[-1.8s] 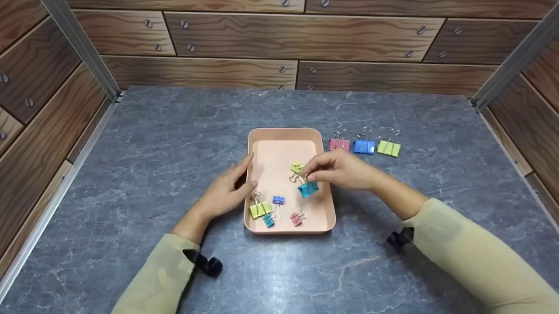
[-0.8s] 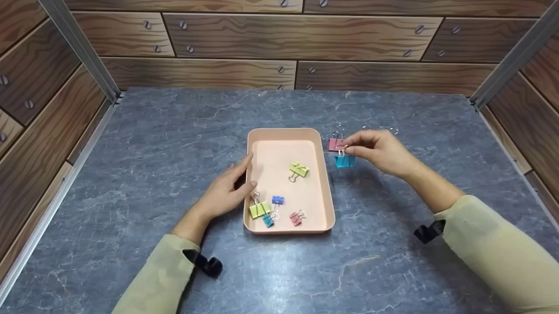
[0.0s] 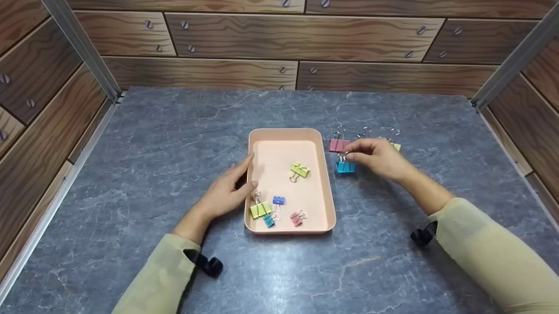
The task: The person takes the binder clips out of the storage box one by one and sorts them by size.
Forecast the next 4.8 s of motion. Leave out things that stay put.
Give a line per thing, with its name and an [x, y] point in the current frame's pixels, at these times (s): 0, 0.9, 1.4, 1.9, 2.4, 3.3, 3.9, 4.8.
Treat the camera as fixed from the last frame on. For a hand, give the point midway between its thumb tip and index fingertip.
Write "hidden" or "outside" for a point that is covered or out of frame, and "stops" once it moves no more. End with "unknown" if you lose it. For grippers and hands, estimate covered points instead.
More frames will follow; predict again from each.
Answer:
right hand: [351, 159] [350, 162] [350, 163] [352, 161] [354, 152] [315, 160] [305, 164] [301, 172]

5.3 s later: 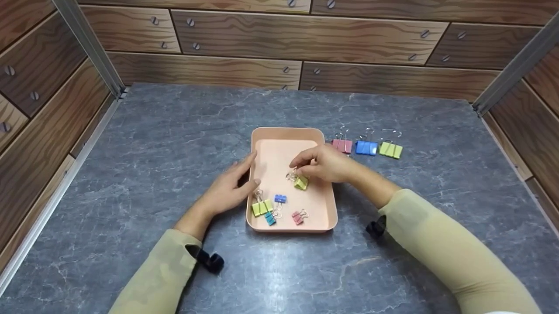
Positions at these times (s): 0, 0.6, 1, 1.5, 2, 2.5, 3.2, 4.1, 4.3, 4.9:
medium yellow-green binder clip: [300, 182] [298, 183] [297, 175] [309, 165] [339, 160] [362, 161] [375, 168] [375, 171] stops
right hand: [301, 175] [300, 177] [302, 168] [316, 159] [342, 153] [365, 153] [379, 160] [378, 163] stops

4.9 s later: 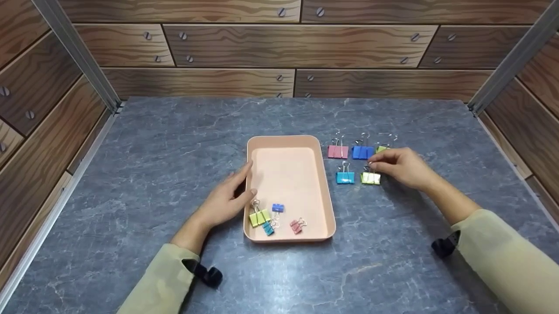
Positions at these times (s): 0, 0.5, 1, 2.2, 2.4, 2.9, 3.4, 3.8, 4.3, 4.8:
right hand: [374, 169] [376, 166] [379, 155] [284, 188] [279, 191] [269, 198] [266, 203] [265, 205] [267, 207] [273, 200]

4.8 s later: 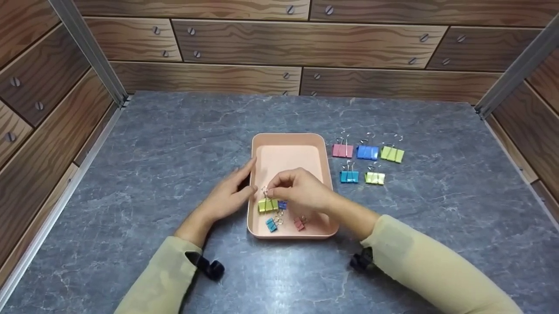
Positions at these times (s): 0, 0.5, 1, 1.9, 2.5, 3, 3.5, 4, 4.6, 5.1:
medium yellow-green binder clip: [268, 205] [283, 189] [329, 169] [395, 167] [403, 173] [403, 176] stops
right hand: [277, 197] [292, 180] [337, 159] [402, 156] [412, 163] [410, 166] stops

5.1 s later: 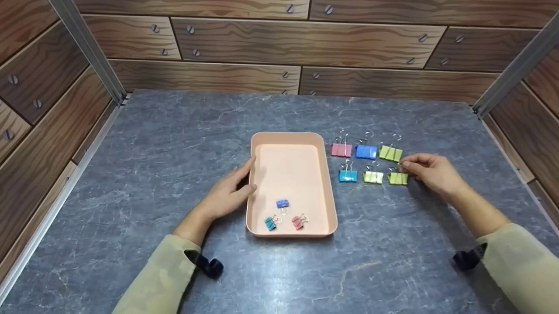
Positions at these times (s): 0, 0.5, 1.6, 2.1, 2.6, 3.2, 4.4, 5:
right hand: [407, 167] [416, 154] [307, 191] [293, 201] [289, 207] [287, 208] [289, 211] [291, 202]

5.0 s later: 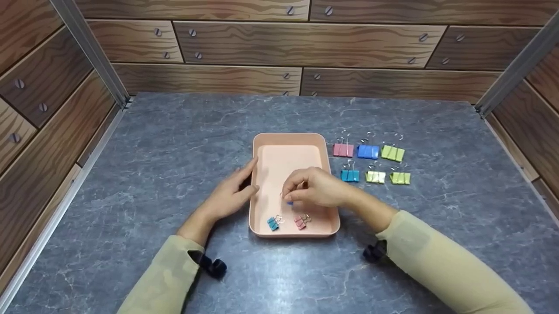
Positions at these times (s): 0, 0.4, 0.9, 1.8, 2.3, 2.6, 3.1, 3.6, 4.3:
small blue binder clip: [290, 202] [306, 185] [331, 180] [355, 192] [354, 199] stops
right hand: [293, 203] [310, 183] [336, 176] [360, 189] [359, 195] [359, 196] [358, 197] [359, 195] [353, 182]

